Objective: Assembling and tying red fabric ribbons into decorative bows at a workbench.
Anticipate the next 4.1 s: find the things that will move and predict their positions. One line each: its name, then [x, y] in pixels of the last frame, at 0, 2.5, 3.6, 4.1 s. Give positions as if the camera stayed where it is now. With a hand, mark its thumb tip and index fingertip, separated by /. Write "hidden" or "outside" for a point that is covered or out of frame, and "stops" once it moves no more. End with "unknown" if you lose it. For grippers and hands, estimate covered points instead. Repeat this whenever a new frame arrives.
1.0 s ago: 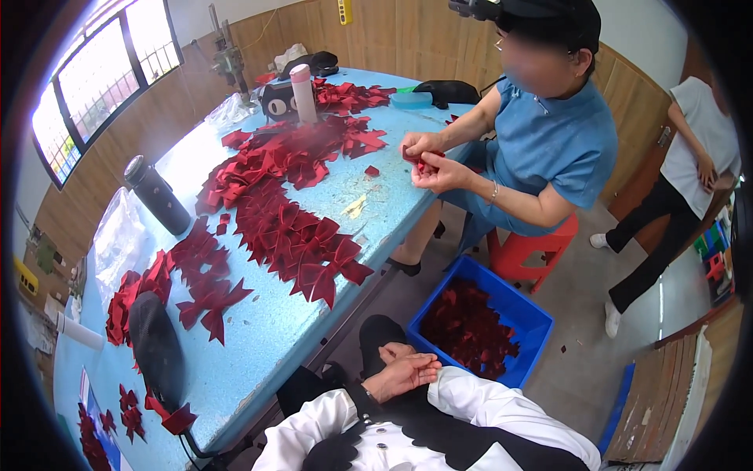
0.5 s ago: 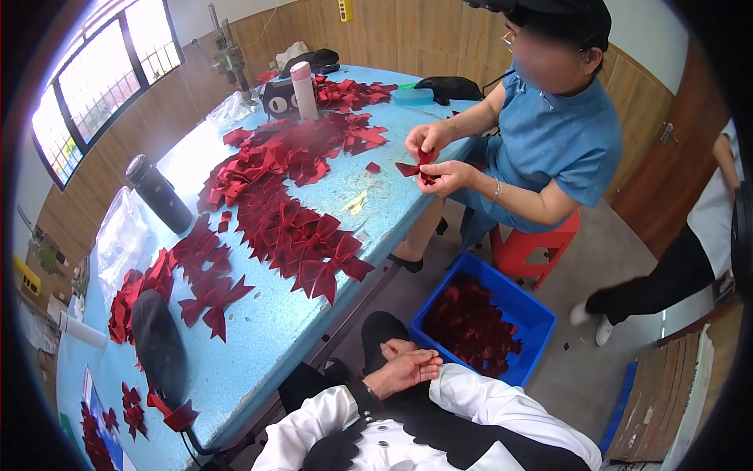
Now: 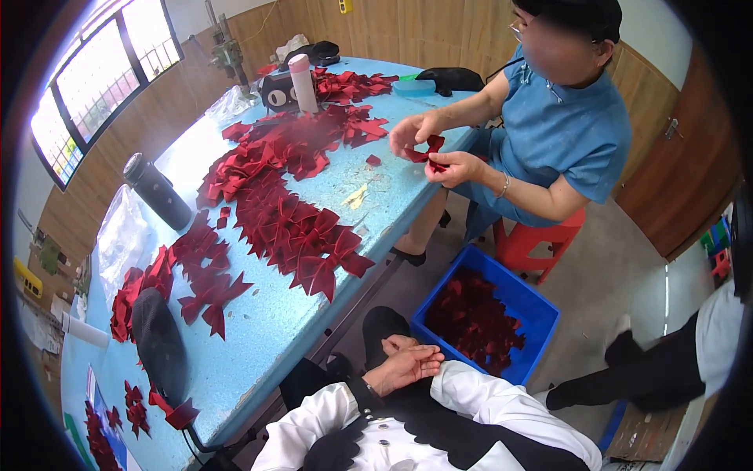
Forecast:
left hand: [431, 347]/[438, 351] [434, 347]/[441, 350] [372, 250]/[380, 249] [330, 201]/[340, 203]
right hand: [402, 342]/[405, 340] [411, 353]/[425, 352] [389, 340]/[393, 343] [389, 337]/[393, 341]

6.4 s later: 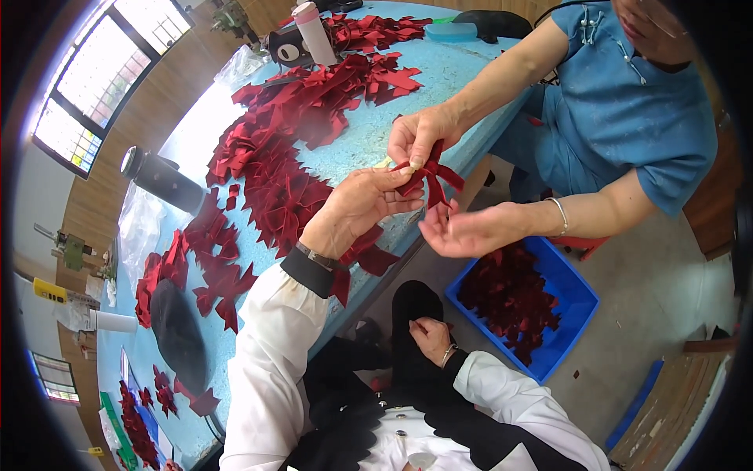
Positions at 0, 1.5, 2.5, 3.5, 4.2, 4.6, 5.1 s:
red velvet bow: [428, 171] [332, 262] [235, 424] [252, 416] [263, 406] [268, 412] [277, 410]
left hand: [404, 168]/[415, 172] [343, 213]/[362, 210] [284, 398]/[291, 370] [304, 386]/[299, 364] [306, 373]/[303, 364] [311, 381]/[312, 366] [325, 383]/[320, 364]
right hand: [412, 324]/[414, 324] [437, 219]/[436, 202] [300, 370]/[297, 348] [322, 381]/[317, 367] [330, 377]/[328, 366] [331, 370]/[330, 365] [331, 370]/[328, 362]

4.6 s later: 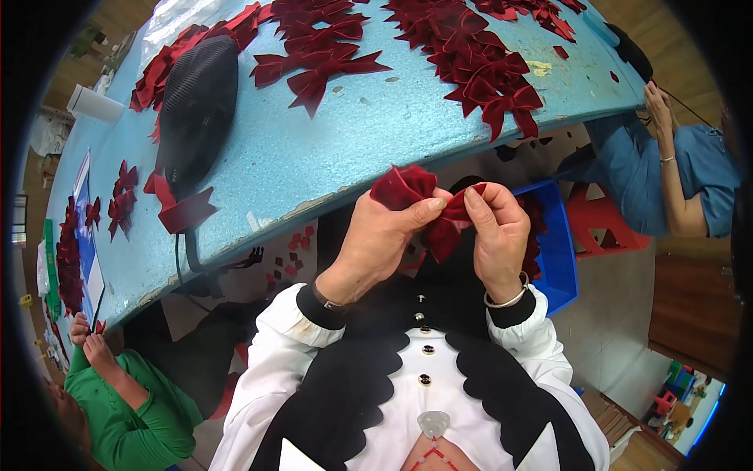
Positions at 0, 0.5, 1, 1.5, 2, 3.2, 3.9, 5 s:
red velvet bow: [429, 206] [429, 210] [433, 210] [432, 210] [433, 210] [427, 203] [438, 224] [455, 248]
left hand: [437, 199]/[434, 184] [435, 214]/[429, 190] [439, 213]/[427, 197] [438, 207]/[426, 188] [443, 216]/[430, 191] [433, 200]/[417, 176] [453, 236]/[446, 206] [462, 231]/[473, 232]
right hand: [470, 195]/[466, 191] [468, 196]/[457, 188] [479, 186]/[460, 184] [464, 192]/[459, 184] [473, 187]/[459, 189] [532, 190]/[527, 182] [531, 190]/[516, 183] [477, 199]/[469, 185]

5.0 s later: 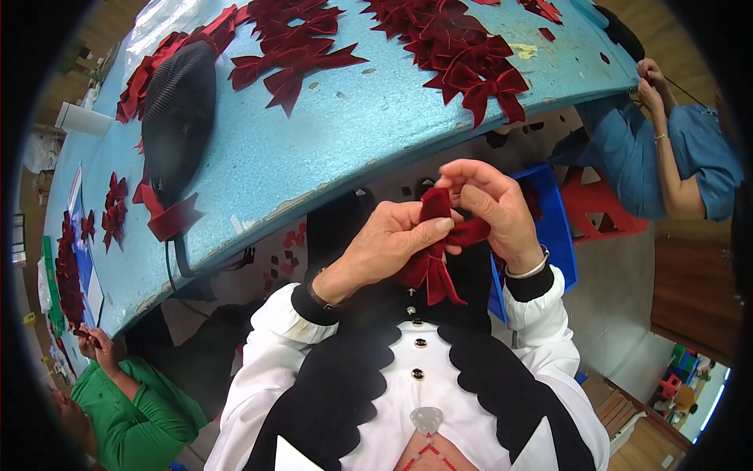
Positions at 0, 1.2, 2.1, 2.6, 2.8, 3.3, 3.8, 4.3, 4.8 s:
red velvet bow: [440, 240] [421, 224] [432, 215] [423, 214] [426, 216] [422, 210] [423, 215] [419, 207] [422, 214]
left hand: [447, 223]/[459, 222] [429, 206]/[433, 204] [443, 223]/[444, 208] [443, 215]/[439, 205] [443, 219]/[437, 210] [435, 207]/[431, 200] [440, 210]/[439, 199] [434, 196]/[426, 193] [444, 208]/[443, 197]
right hand: [460, 188]/[452, 174] [497, 171]/[483, 165] [446, 216]/[446, 195] [448, 210]/[444, 200] [454, 199]/[447, 198] [475, 188]/[452, 186] [451, 198]/[449, 184] [544, 176]/[540, 162] [450, 198]/[447, 181]

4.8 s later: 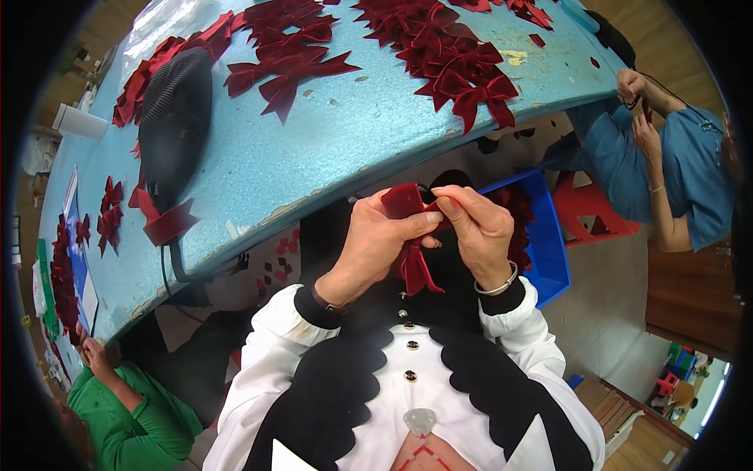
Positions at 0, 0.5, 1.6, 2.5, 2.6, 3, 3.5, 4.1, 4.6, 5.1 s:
red velvet bow: [414, 219] [417, 208] [419, 217] [413, 211] [414, 198] [389, 162] [349, 133] [319, 100] [310, 91] [310, 91]
left hand: [436, 213]/[434, 203] [430, 201]/[424, 198] [443, 208]/[442, 198] [429, 204]/[428, 195] [420, 192]/[418, 185] [392, 146]/[393, 144] [326, 139]/[329, 125] [294, 119]/[301, 106] [277, 128]/[271, 116] [331, 132]/[314, 93]
right hand: [442, 202]/[438, 186] [498, 184]/[481, 177] [453, 190]/[433, 183] [514, 162]/[486, 156] [512, 171]/[481, 164] [420, 202]/[420, 176] [388, 116]/[382, 107] [347, 75]/[344, 72] [351, 51]/[354, 44] [343, 109]/[320, 87]

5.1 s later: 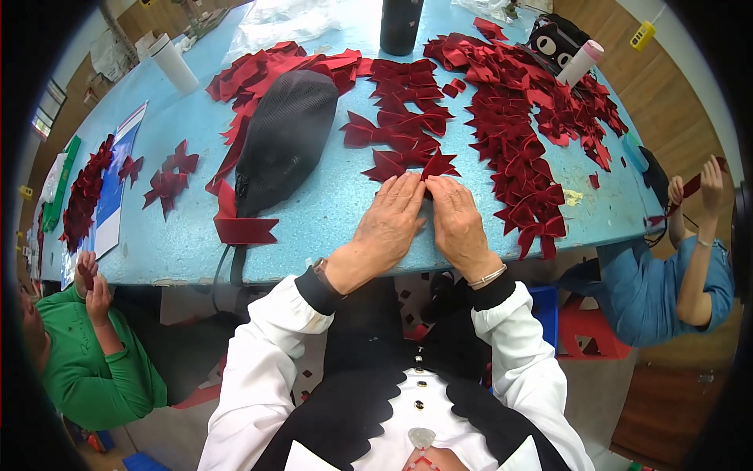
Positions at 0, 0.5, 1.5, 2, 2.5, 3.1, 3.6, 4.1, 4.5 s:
red ribbon strip: [228, 162] [228, 162] [228, 162] [228, 162] [228, 162] [228, 162] [228, 162] [228, 162] [201, 165]
left hand: [420, 220]/[421, 183] [427, 229]/[422, 184] [407, 219]/[410, 185] [412, 221]/[415, 190] [278, 101]/[279, 95] [276, 80]/[268, 77] [254, 34]/[252, 41] [237, 136]/[224, 119] [205, 168]/[201, 167]
right hand: [438, 206]/[430, 183] [431, 210]/[431, 184] [420, 210]/[419, 184] [446, 248]/[449, 229] [474, 327]/[470, 327] [478, 319]/[476, 320] stops

